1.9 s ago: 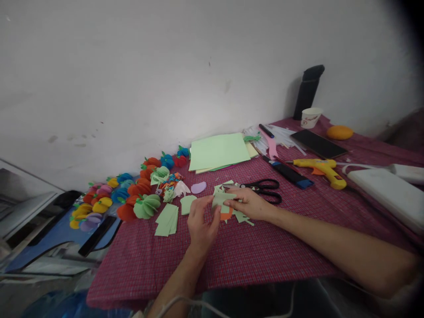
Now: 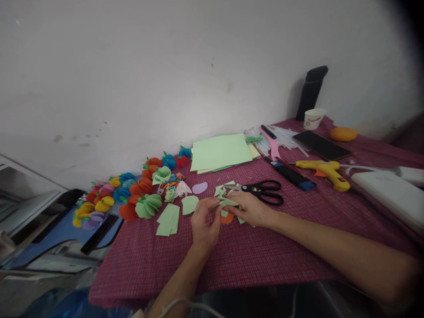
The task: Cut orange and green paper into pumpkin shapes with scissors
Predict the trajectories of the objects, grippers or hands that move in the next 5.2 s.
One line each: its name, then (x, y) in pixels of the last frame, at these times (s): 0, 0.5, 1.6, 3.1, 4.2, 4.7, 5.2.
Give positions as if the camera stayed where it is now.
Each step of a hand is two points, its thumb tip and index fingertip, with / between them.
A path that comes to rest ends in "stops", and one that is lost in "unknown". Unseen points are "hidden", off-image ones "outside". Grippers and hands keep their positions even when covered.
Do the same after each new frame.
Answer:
orange paper template: (227, 218) (225, 184) (227, 189) (229, 200) stops
rounded green paper cutout: (226, 202) (217, 194) (190, 205) stops
green paper rectangle: (166, 220) (166, 220) (167, 220) (221, 197) (223, 197) (224, 194) (224, 194)
left hand: (218, 210)/(219, 202) (214, 205)/(217, 199) (165, 218)/(164, 215) (222, 197)/(228, 200) (226, 200)/(230, 202) (225, 198)/(229, 198) (227, 199)/(232, 198)
right hand: (226, 208)/(223, 210) (229, 200)/(225, 191) (230, 195)/(232, 198) (231, 195)/(229, 189) (230, 197)/(228, 190) (228, 196)/(228, 188) (230, 196)/(228, 186)

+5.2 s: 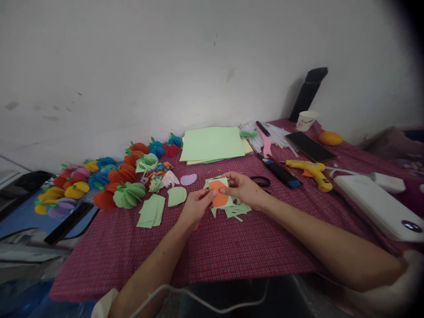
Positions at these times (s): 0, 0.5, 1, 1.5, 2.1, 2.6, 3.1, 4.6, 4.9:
orange paper template: (218, 193) (218, 200) (212, 192) (211, 191) (210, 192) (209, 192) (209, 190) (214, 194) (214, 194)
green paper rectangle: (216, 187) (217, 196) (211, 188) (210, 186) (207, 188) (207, 188) (206, 186) (209, 188) (209, 188)
left hand: (217, 193)/(222, 191) (223, 201)/(224, 197) (216, 193)/(218, 190) (213, 191)/(215, 187) (215, 194)/(217, 190) (214, 191)/(216, 190) (209, 186)/(214, 187) (216, 192)/(220, 193) (216, 193)/(220, 194)
right hand: (220, 189)/(220, 179) (220, 197)/(219, 185) (220, 193)/(225, 198) (219, 193)/(227, 197) (219, 191)/(223, 198) (218, 194)/(225, 201) (223, 183)/(223, 182) (221, 187)/(222, 189) (221, 187)/(223, 189)

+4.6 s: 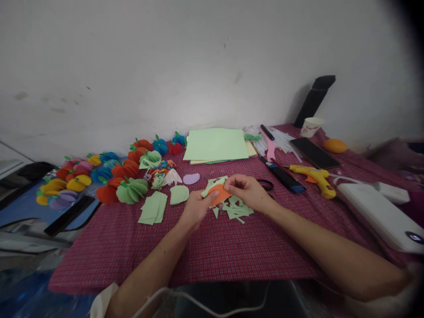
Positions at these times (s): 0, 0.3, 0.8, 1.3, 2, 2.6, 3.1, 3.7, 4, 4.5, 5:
orange paper template: (218, 194) (218, 194) (218, 194) (218, 195) (219, 198) (218, 202) (200, 189) (196, 185) (192, 184) stops
green paper rectangle: (213, 188) (214, 188) (214, 188) (214, 189) (215, 192) (216, 196) (199, 185) (194, 183) (191, 182) stops
black-handled scissors: (263, 185) (263, 185) (263, 185) (263, 185) (263, 185) (263, 185) (249, 188) (246, 178) (220, 185) (212, 192) (212, 192)
left hand: (220, 192)/(224, 193) (220, 193)/(224, 195) (220, 192)/(224, 198) (221, 193)/(224, 199) (223, 196)/(225, 196) (223, 199)/(222, 204) (204, 184)/(206, 183) (199, 180)/(199, 179) (195, 178)/(196, 178) stops
right hand: (226, 187)/(226, 190) (225, 187)/(227, 190) (226, 188)/(227, 190) (225, 187)/(226, 190) (225, 190)/(228, 184) (223, 196)/(226, 191) (259, 188)/(252, 182) (244, 189)/(237, 179) (231, 201)/(222, 190) (229, 199)/(220, 198) (227, 200)/(217, 197)

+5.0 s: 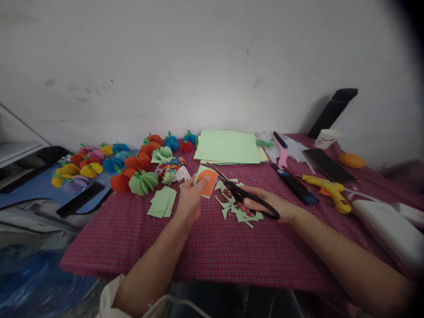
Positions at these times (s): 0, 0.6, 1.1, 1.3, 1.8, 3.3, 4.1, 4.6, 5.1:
orange paper template: (207, 182) (208, 182) (207, 183) (207, 183) (207, 183) (210, 185) (216, 191) (223, 200) (234, 215)
green paper rectangle: (206, 179) (206, 179) (206, 180) (206, 180) (206, 180) (209, 182) (214, 187) (221, 196) (233, 207)
black-handled scissors: (237, 192) (237, 192) (236, 192) (236, 191) (236, 192) (246, 191) (260, 192) (274, 165) (241, 189)
left hand: (209, 178)/(210, 177) (210, 178)/(211, 177) (210, 178)/(211, 177) (210, 178)/(211, 177) (211, 177)/(211, 177) (213, 180)/(214, 180) (220, 186)/(221, 186) (229, 197)/(230, 198) (237, 216)/(230, 220)
right hand: (243, 202)/(231, 198) (243, 203)/(231, 198) (242, 202)/(231, 198) (242, 203)/(231, 198) (243, 201)/(232, 199) (252, 204)/(241, 201) (267, 207)/(249, 198) (271, 183)/(262, 171) (241, 212)/(238, 193)

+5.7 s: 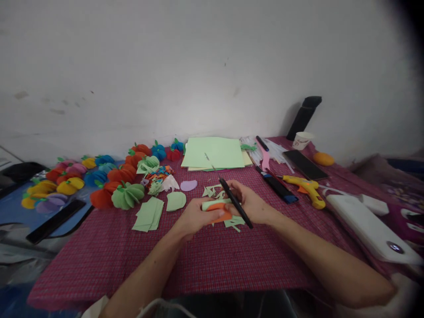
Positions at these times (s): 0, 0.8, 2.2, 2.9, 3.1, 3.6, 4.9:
orange paper template: (219, 212) (213, 201) (190, 190) stops
green paper rectangle: (216, 206) (213, 195) (187, 187) stops
black-handled scissors: (227, 188) (232, 183) (216, 206) (216, 205) (216, 204) (216, 203) (213, 204)
left hand: (223, 213)/(224, 210) (220, 200)/(220, 199) (193, 187)/(192, 186) stops
right hand: (225, 210)/(224, 192) (222, 203)/(227, 184) (213, 221)/(211, 213) (212, 219)/(210, 210) (212, 218)/(210, 210) (213, 218)/(213, 210) (209, 217)/(210, 210)

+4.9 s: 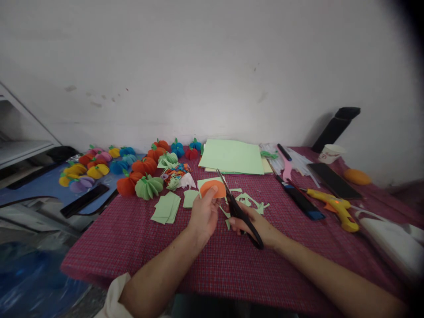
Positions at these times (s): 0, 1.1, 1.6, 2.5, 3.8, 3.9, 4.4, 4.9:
orange paper template: (213, 189) (213, 190) (213, 190) (213, 190) (222, 198) stops
green paper rectangle: (211, 186) (211, 186) (212, 187) (212, 187) (220, 193) stops
black-handled scissors: (234, 207) (239, 207) (244, 207) (251, 207) stops
left hand: (217, 188)/(214, 186) (216, 187)/(215, 185) (217, 187)/(215, 186) (219, 188)/(216, 187) (228, 198)/(228, 198) stops
right hand: (230, 219)/(229, 213) (237, 220)/(233, 213) (242, 222)/(235, 213) (250, 221)/(243, 216) (256, 226)/(244, 218) (256, 225)/(244, 218) stops

